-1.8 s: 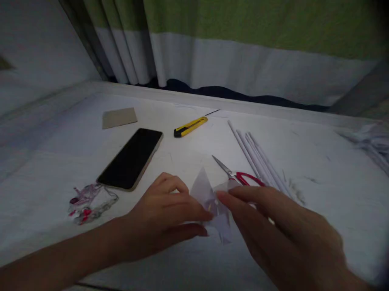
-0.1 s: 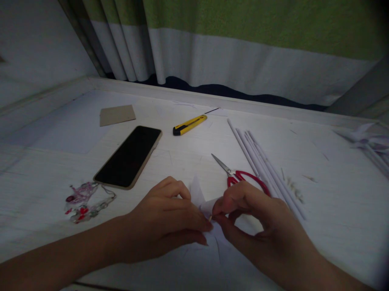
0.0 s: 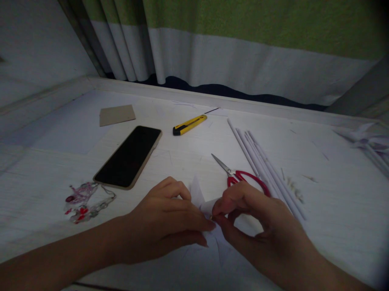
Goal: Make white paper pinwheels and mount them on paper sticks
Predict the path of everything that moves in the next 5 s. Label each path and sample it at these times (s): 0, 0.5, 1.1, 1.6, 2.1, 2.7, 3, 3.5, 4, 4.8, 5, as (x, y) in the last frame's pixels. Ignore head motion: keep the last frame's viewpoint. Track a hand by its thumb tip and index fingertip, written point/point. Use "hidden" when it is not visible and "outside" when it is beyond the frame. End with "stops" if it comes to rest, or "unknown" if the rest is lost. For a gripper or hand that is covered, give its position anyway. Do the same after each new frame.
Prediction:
white paper pinwheel: (210, 217) (209, 216) (206, 217) (204, 222) (202, 226) (201, 232) (202, 231) (206, 235) (208, 230) (214, 249) (215, 250)
left hand: (204, 243)/(214, 231) (202, 239)/(213, 232) (205, 239)/(211, 236) (205, 244)/(205, 214) (208, 256)/(206, 211) (208, 263)/(207, 218) (208, 251)/(194, 219) (192, 214)/(200, 220) (199, 186)/(212, 209) (193, 200)/(198, 215) (195, 203)/(197, 222)
right hand: (224, 221)/(219, 219) (224, 221)/(219, 217) (225, 222)/(215, 221) (223, 223)/(214, 215) (223, 228)/(214, 219) (217, 234)/(211, 225) (217, 229)/(209, 228) (222, 261)/(212, 236) (205, 259)/(206, 230) (229, 273)/(216, 251) (229, 270)/(216, 251)

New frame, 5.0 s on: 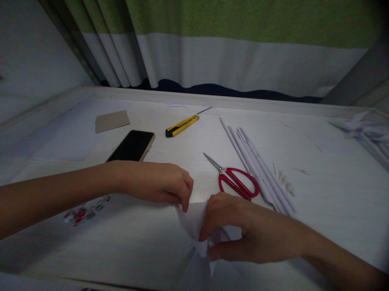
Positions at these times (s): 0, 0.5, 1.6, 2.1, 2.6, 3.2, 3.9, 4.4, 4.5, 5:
white paper pinwheel: (201, 244) (206, 244) (205, 239) (205, 241) (205, 241) (204, 244) (202, 244) (207, 225) (207, 223) (206, 217)
left hand: (184, 201)/(186, 219) (197, 222)/(214, 241) (195, 210)/(207, 219) (194, 214)/(204, 230) (196, 218)/(201, 234) (200, 220)/(201, 237) (200, 217)/(203, 236) (200, 210)/(205, 216) (198, 211)/(208, 212) (194, 205)/(209, 198)
right hand: (213, 261)/(201, 245) (216, 266)/(204, 247) (214, 260)/(209, 243) (210, 257)/(209, 241) (209, 251)/(207, 243) (207, 252)/(207, 245) (204, 244)/(205, 242) (208, 234)/(207, 219) (207, 231)/(209, 219) (207, 222)/(208, 205)

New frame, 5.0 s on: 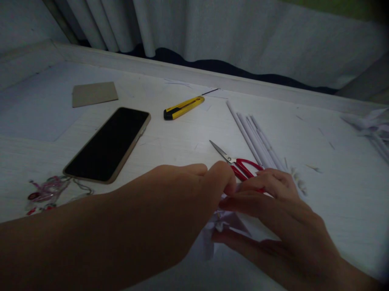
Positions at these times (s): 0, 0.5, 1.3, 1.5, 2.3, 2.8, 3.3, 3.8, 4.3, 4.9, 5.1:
white paper pinwheel: (218, 225) (224, 224) (237, 183) (238, 176) (241, 176) (236, 176) (235, 181) (234, 184) (233, 190) (240, 153) (242, 89)
left hand: (201, 207)/(222, 201) (204, 217)/(234, 205) (252, 223)/(255, 181) (245, 203)/(256, 171) (246, 198)/(259, 165) (252, 209)/(264, 170) (254, 207)/(265, 185) (245, 210)/(260, 189) (236, 199)/(248, 193) (254, 162)/(255, 158) (252, 102)/(250, 93)
right hand: (220, 231)/(222, 210) (222, 222)/(224, 212) (253, 193)/(253, 186) (252, 196)/(250, 189) (254, 191)/(254, 191) (250, 190)/(256, 197) (248, 196)/(264, 206) (248, 192)/(247, 172) (246, 191)/(239, 170) (249, 142)/(240, 132) (341, 35)/(292, 58)

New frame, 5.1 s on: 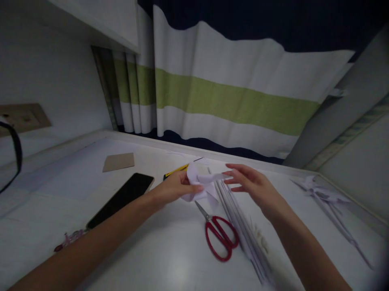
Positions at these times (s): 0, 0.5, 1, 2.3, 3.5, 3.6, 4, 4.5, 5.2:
white paper pinwheel: (202, 183) (191, 159) (195, 164) (223, 198) (221, 201) (221, 201) (220, 193) (209, 166) (203, 162)
rolled white paper stick: hidden hidden (229, 209) (262, 181) (270, 188) (270, 188) (271, 191) (255, 191) (245, 194)
left hand: (205, 190)/(206, 183) (191, 160)/(194, 159) (197, 166)/(197, 163) (213, 199)/(238, 192) (211, 203)/(233, 196) (210, 203)/(228, 193) (212, 197)/(220, 174) (213, 170)/(205, 162) (205, 167)/(204, 156)
right hand: (230, 170)/(225, 167) (219, 182)/(219, 179) (214, 183)/(215, 180) (253, 183)/(243, 173) (260, 196)/(257, 186) (261, 196)/(258, 185) (261, 197)/(256, 186) (247, 196)/(234, 184) (230, 194)/(221, 185)

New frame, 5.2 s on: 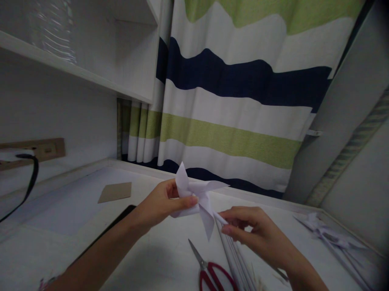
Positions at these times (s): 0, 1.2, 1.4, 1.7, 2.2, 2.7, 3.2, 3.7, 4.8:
white paper pinwheel: (196, 196) (201, 184) (186, 244) (186, 244) (187, 253) (190, 219) (217, 206) (218, 210) (215, 218)
rolled white paper stick: (236, 231) (239, 223) (237, 224) (237, 220) (237, 218) (254, 206) (255, 240) (256, 269) (258, 251)
left hand: (197, 202)/(198, 191) (191, 184)/(193, 178) (195, 208)/(195, 180) (189, 201)/(189, 180) (162, 265)/(191, 242) (189, 227)/(195, 217) (222, 219)/(222, 197) (222, 224)/(226, 203) (218, 222)/(222, 211)
right hand: (222, 231)/(213, 221) (224, 213)/(219, 207) (223, 214)/(217, 208) (224, 213)/(220, 208) (226, 213)/(221, 208) (242, 203)/(237, 198) (233, 226)/(229, 219) (242, 247)/(235, 230) (221, 232)/(251, 247)

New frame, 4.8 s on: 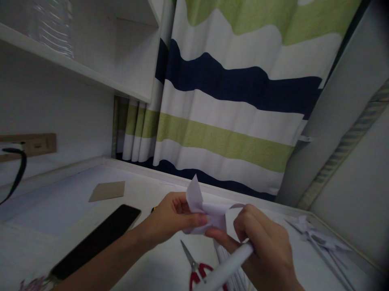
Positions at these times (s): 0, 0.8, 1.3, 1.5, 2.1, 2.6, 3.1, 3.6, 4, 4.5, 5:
white paper pinwheel: (207, 217) (212, 241) (209, 239) (210, 238) (209, 234) (212, 232) (213, 241) (211, 238) (210, 232) stops
rolled white paper stick: (246, 250) (253, 218) (252, 218) (252, 218) (252, 218) (250, 223) (253, 222) (252, 213) (251, 216) (250, 218) (250, 223)
left hand: (209, 221)/(214, 211) (202, 241)/(224, 234) (205, 238)/(218, 232) (204, 237)/(217, 232) (202, 237)/(218, 229) (205, 236)/(219, 227) (212, 246)/(219, 236) (207, 246)/(219, 231) (209, 238)/(217, 226) (207, 234)/(217, 222) (214, 241)/(218, 224)
right hand: (212, 231)/(240, 246) (245, 220)/(246, 222) (244, 222)/(248, 222) (245, 222)/(247, 222) (243, 222)/(246, 224) (246, 226)/(242, 221) (248, 232)/(243, 220) (252, 222)/(242, 212) (252, 226)/(241, 214) (252, 228)/(240, 214) (249, 227)/(242, 221)

